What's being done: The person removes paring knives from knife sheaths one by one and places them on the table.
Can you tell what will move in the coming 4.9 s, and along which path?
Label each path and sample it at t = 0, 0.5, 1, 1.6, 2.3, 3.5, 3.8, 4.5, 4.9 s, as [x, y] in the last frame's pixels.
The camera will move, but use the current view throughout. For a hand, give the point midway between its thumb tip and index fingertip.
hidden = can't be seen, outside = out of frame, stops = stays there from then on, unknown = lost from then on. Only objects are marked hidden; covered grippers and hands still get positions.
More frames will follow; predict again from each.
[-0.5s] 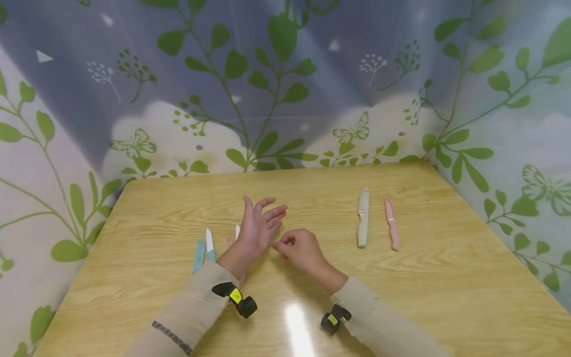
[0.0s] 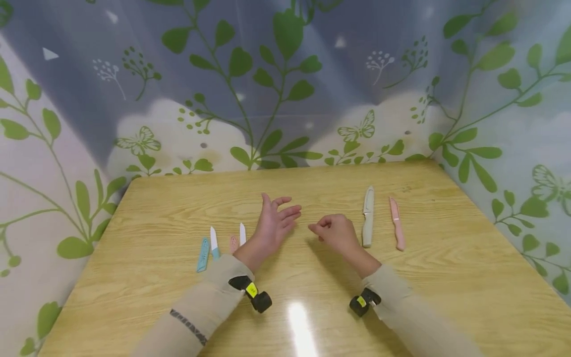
cream-handled knife with gray blade: [368, 221] [368, 221] [368, 221] [365, 219] [360, 219] [329, 213] [323, 213] [311, 217] [306, 214]
cream knife sheath: [368, 200] [368, 200] [368, 200] [368, 200] [364, 201] [323, 190] [316, 187] [302, 190] [290, 188]
left hand: [279, 194] [301, 193] [315, 193] [328, 194] [339, 202] [323, 193] [320, 192] [312, 194] [302, 193]
right hand: [311, 228] [335, 222] [356, 219] [363, 220] [363, 230] [334, 224] [329, 225] [317, 229] [314, 225]

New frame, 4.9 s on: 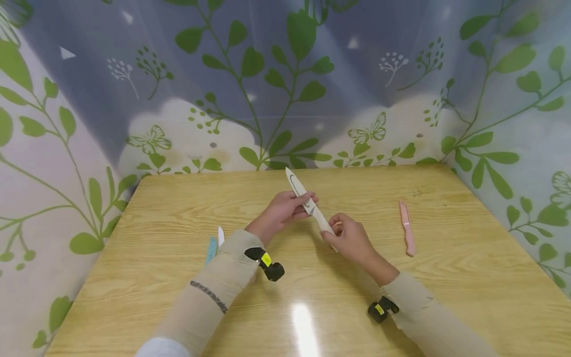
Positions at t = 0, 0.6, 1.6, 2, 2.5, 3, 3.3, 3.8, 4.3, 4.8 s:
cream-handled knife with gray blade: [319, 217] [310, 216] [307, 216] [304, 219] [304, 221] [305, 221] [320, 216] [318, 211] [315, 212] [313, 216]
cream knife sheath: [299, 189] [278, 204] [273, 218] [270, 221] [269, 222] [266, 223] [245, 219] [245, 224] [251, 225] [261, 233]
left hand: [311, 194] [288, 202] [269, 215] [265, 218] [264, 220] [260, 218] [243, 218] [244, 219] [249, 223] [259, 229]
right hand: [322, 227] [321, 222] [323, 213] [322, 215] [322, 218] [326, 218] [341, 216] [337, 216] [333, 215] [328, 220]

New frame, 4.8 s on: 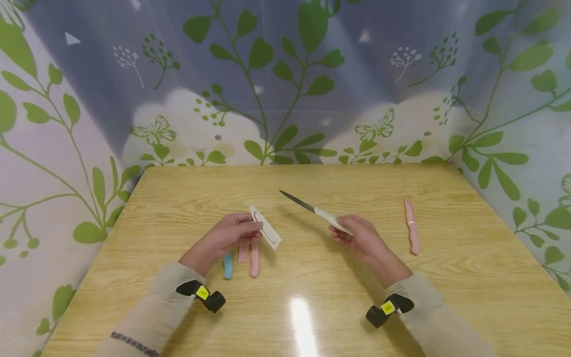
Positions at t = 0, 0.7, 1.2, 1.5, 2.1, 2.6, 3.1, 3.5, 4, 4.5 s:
cream-handled knife with gray blade: [319, 212] [306, 231] [296, 239] [294, 242] stops
cream knife sheath: [265, 228] [280, 236] [272, 241] stops
left hand: [264, 224] [276, 222] [274, 220] [275, 225] [269, 232] [267, 236] [266, 234] [266, 231] [290, 216] [317, 205]
right hand: [333, 217] [312, 239] [299, 252] [295, 255] [293, 260] [293, 260] [293, 257] [302, 248] [327, 236] [353, 227]

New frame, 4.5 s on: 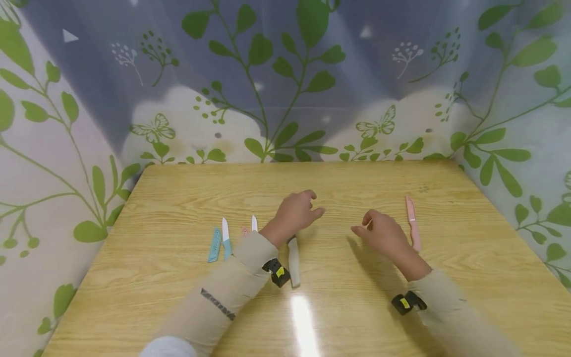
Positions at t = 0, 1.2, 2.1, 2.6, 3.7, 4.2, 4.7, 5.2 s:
pink-handled knife with white blade: [413, 223] [413, 223] [410, 219] [411, 214] [409, 220] [394, 218] [369, 214] [353, 211]
pink knife sheath: [410, 207] [410, 207] [409, 207] [409, 206] [407, 205] [391, 201] [365, 196] [344, 195]
left hand: [318, 203] [353, 212] [360, 211] [359, 211] [359, 211] [360, 210] [358, 204] [346, 196]
right hand: [354, 225] [384, 220] [385, 227] [394, 220] [404, 234] [390, 227] [370, 225] [359, 223]

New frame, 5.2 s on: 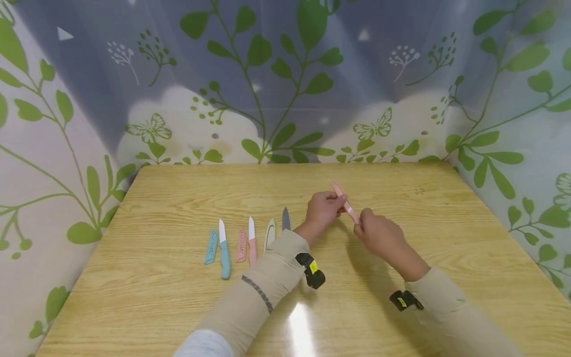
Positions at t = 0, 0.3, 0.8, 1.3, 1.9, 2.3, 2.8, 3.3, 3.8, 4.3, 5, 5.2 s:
pink-handled knife with white blade: [352, 212] [344, 213] [331, 212] [316, 210] [305, 219] [304, 221] [303, 222] [296, 222] [294, 229] stops
pink knife sheath: [342, 196] [329, 199] [309, 205] [296, 209] [285, 221] [283, 222] [282, 222] [276, 218] [278, 213] [275, 211] [268, 209] [267, 208]
left hand: [343, 198] [333, 198] [314, 202] [296, 207] [283, 216] [280, 217] [279, 219] [280, 213] [282, 208] [279, 206] [272, 203] [272, 202]
right hand: [357, 224] [351, 221] [343, 215] [332, 210] [326, 210] [325, 211] [321, 208] [308, 220] [301, 237] [303, 238] [304, 242] [305, 242]

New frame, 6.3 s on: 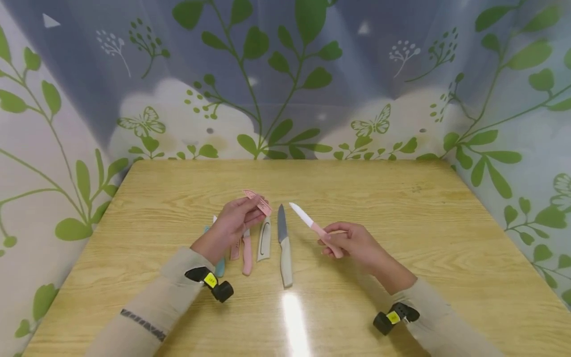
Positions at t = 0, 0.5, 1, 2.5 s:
pink-handled knife with white blade: [314, 226] [329, 214] [321, 221] [317, 232]
pink knife sheath: [259, 203] [280, 212] [302, 225] [308, 240]
left hand: [263, 197] [284, 205] [302, 219] [303, 235]
right hand: [321, 232] [327, 219] [318, 227] [317, 235]

